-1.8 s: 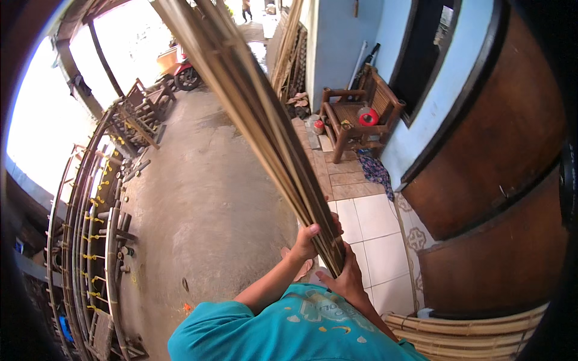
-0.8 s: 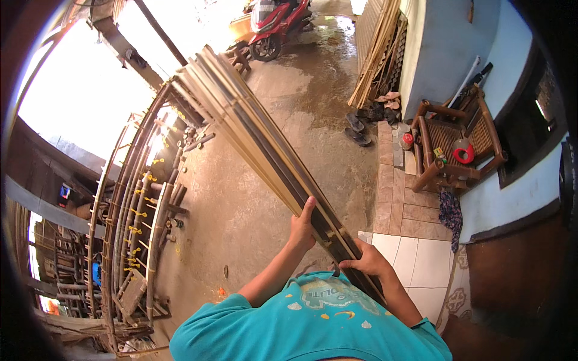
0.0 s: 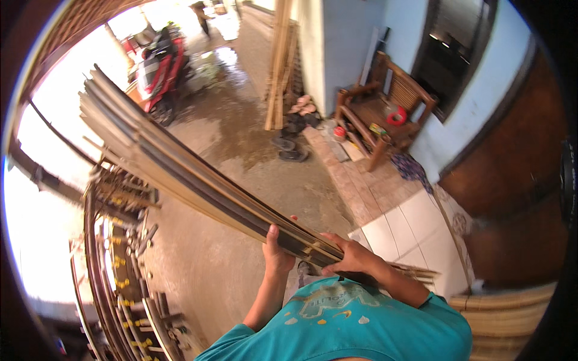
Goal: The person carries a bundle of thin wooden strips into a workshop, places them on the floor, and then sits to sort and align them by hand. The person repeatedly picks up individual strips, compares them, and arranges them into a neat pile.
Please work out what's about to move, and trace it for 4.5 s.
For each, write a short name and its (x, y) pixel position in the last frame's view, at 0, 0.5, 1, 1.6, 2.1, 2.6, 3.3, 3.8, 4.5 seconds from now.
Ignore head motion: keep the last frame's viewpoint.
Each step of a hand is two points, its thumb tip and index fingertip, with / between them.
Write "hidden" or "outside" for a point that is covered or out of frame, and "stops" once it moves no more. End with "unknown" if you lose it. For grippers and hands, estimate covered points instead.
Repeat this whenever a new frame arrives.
thick bundle of dark and pale bamboo strips: (230, 206) (296, 206) (460, 243) (525, 292) hidden hidden (529, 313) (501, 347) hidden
left hand: (272, 227)/(285, 217) (311, 233)/(342, 213) (484, 301)/(498, 292) unknown
right hand: (325, 273)/(326, 242) (351, 279)/(369, 254) (449, 319)/(463, 307) (485, 343)/(490, 339) (494, 349)/(497, 348) (503, 339)/(505, 340) (501, 343)/(500, 346) (462, 348)/(460, 351) (447, 268)/(445, 270)

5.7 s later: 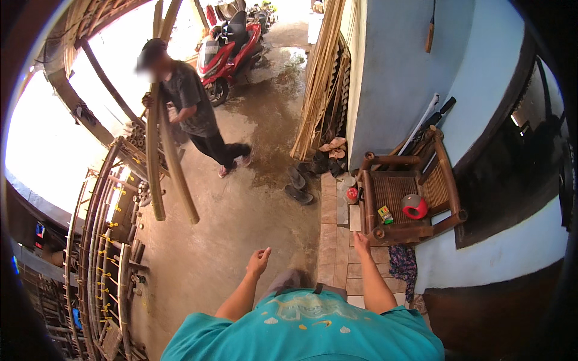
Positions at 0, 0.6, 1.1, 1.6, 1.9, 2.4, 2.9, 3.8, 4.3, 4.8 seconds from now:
bundle of pale bamboo strips with ties: (319, 77) (319, 77) (319, 77) (339, 62) (334, 70) (296, 56) (212, 84) (134, 187) (129, 268) (147, 319)
left hand: (269, 250)/(263, 252) (265, 185)/(255, 189) (298, 86)/(290, 79) (330, 63)/(320, 54) (324, 62)/(322, 60) (292, 44)/(278, 43) (223, 65)/(200, 64) (195, 253)/(198, 274) (246, 268)/(253, 273) (232, 299)/(243, 296)
right hand: (355, 232)/(356, 233) (346, 162)/(349, 169) (351, 89)/(354, 92) (338, 77)/(345, 76) (340, 88)/(343, 87) (305, 71)/(304, 69) (222, 81)/(212, 80) (118, 168)/(113, 177) (113, 262)/(118, 270) (140, 322)/(144, 323)

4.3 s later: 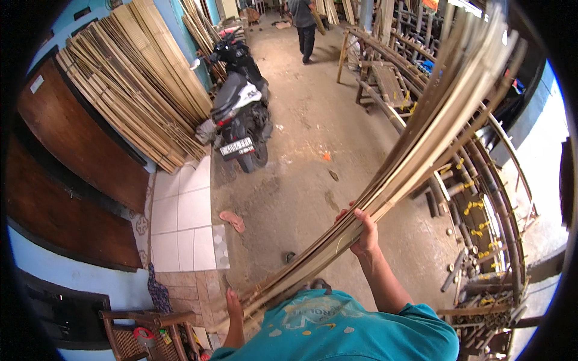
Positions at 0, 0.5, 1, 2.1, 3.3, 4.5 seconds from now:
bundle of pale bamboo strips with ties: (366, 212) (315, 164) (299, 134) (294, 147) (287, 208) (314, 251)
left hand: (230, 292)/(230, 288) (238, 255)/(237, 261) (261, 184)/(264, 192) (295, 196)/(306, 208) (282, 230)/(290, 235) (313, 277)/(311, 276)
right hand: (357, 212)/(352, 204) (311, 158)/(307, 162) (298, 140)/(296, 145) (321, 185)/(311, 205) (299, 259)/(285, 269) (321, 323)/(320, 319)

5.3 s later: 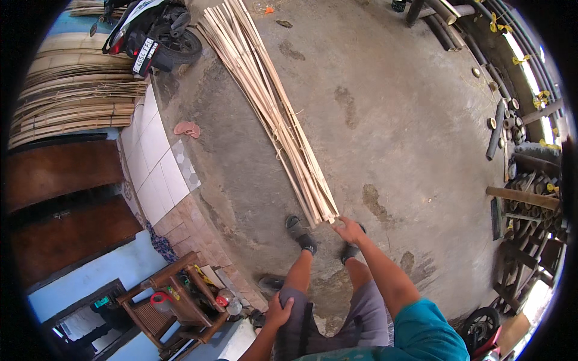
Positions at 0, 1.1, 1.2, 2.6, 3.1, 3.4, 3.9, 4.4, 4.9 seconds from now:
bundle of pale bamboo strips with ties: (273, 108) (279, 120) stops
dark and pale bamboo strip set: hidden (294, 123) (298, 120) (287, 161) (286, 159) (296, 164) (296, 170) (286, 146) (285, 139)
left hand: (293, 300)/(277, 291) (315, 166)/(311, 160) (311, 159)/(307, 154) (299, 157)/(300, 158) (297, 159)/(299, 161) (301, 159)/(303, 162) (300, 156)/(304, 157) (288, 140)/(293, 142) (286, 136)/(292, 137)
right hand: (333, 226)/(341, 219) (319, 180)/(324, 178) (321, 177)/(324, 174) (307, 181)/(308, 173) (305, 180)/(313, 180) (311, 170)/(315, 169) (305, 190)/(305, 187) (330, 209)/(332, 212) (435, 242)/(435, 240)

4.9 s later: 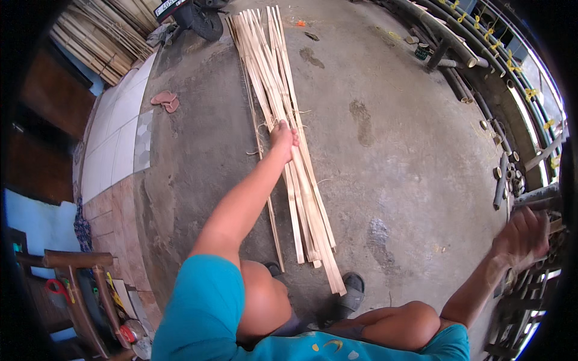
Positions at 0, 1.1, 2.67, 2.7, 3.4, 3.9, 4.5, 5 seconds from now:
bundle of pale bamboo strips with ties: (280, 108) (280, 108) (280, 108) (280, 108) (293, 150) (288, 139) (280, 130) (285, 139)
dark and pale bamboo strip set: (280, 122) (342, 108) (357, 156) (355, 156) (345, 165) stops
single pale bamboo strip: hidden (333, 91) (333, 169) stops
left hand: (281, 122)/(289, 127) (339, 159)/(337, 164) (347, 196)/(342, 182) (349, 198)/(347, 183) (292, 201)/(282, 188) (305, 182)/(303, 188) (294, 151)/(294, 162) (285, 163)/(294, 177)
right hand: (536, 229)/(535, 226) (359, 204)/(362, 198) (360, 210)/(361, 206) (361, 210)/(361, 206) (310, 229)/(323, 209) (303, 220)/(316, 204) (289, 225)/(299, 199) (307, 221)/(289, 240)

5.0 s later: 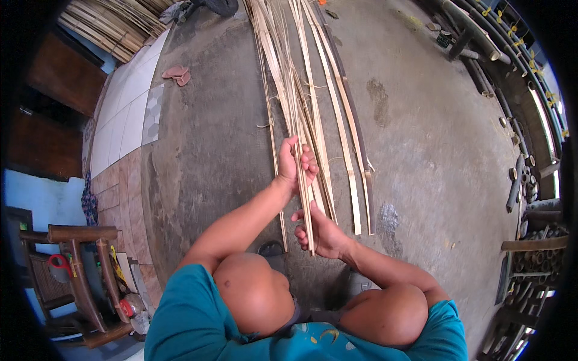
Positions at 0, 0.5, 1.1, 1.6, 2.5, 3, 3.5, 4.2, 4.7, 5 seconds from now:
bundle of pale bamboo strips with ties: (296, 108) (310, 141) (310, 141) (310, 141) (310, 141) (310, 141) (310, 141) (311, 145) (309, 152) (302, 147)
tied dark and pale bamboo strips: (291, 113) (298, 137) (299, 146) (259, 140) (256, 148) stops
tied dark and pale bamboo strips: hidden hidden hidden (319, 140) (317, 146) (277, 142) (273, 128) (278, 151) stops
narrow pair of dark and pale bamboo strips: hidden hidden hidden hidden hidden (321, 130) (333, 126) (321, 152) (315, 158) (331, 151)
left hand: (296, 135)/(305, 150) (302, 152)/(309, 158) (295, 151)/(304, 157) (261, 159)/(263, 169) (317, 159)/(319, 167) (282, 158)/(284, 166) (291, 168)/(275, 157) (316, 154)/(329, 157) (303, 144)/(319, 152) (307, 162)/(296, 163)
right hand: (316, 199)/(294, 217) (304, 223)/(318, 237) (310, 214)/(306, 222) (317, 206)/(320, 199) (332, 198)/(322, 201) (333, 194)/(337, 190) (330, 190)/(335, 186) (328, 196)/(331, 187) (313, 219)/(314, 224) (334, 202)/(339, 197)

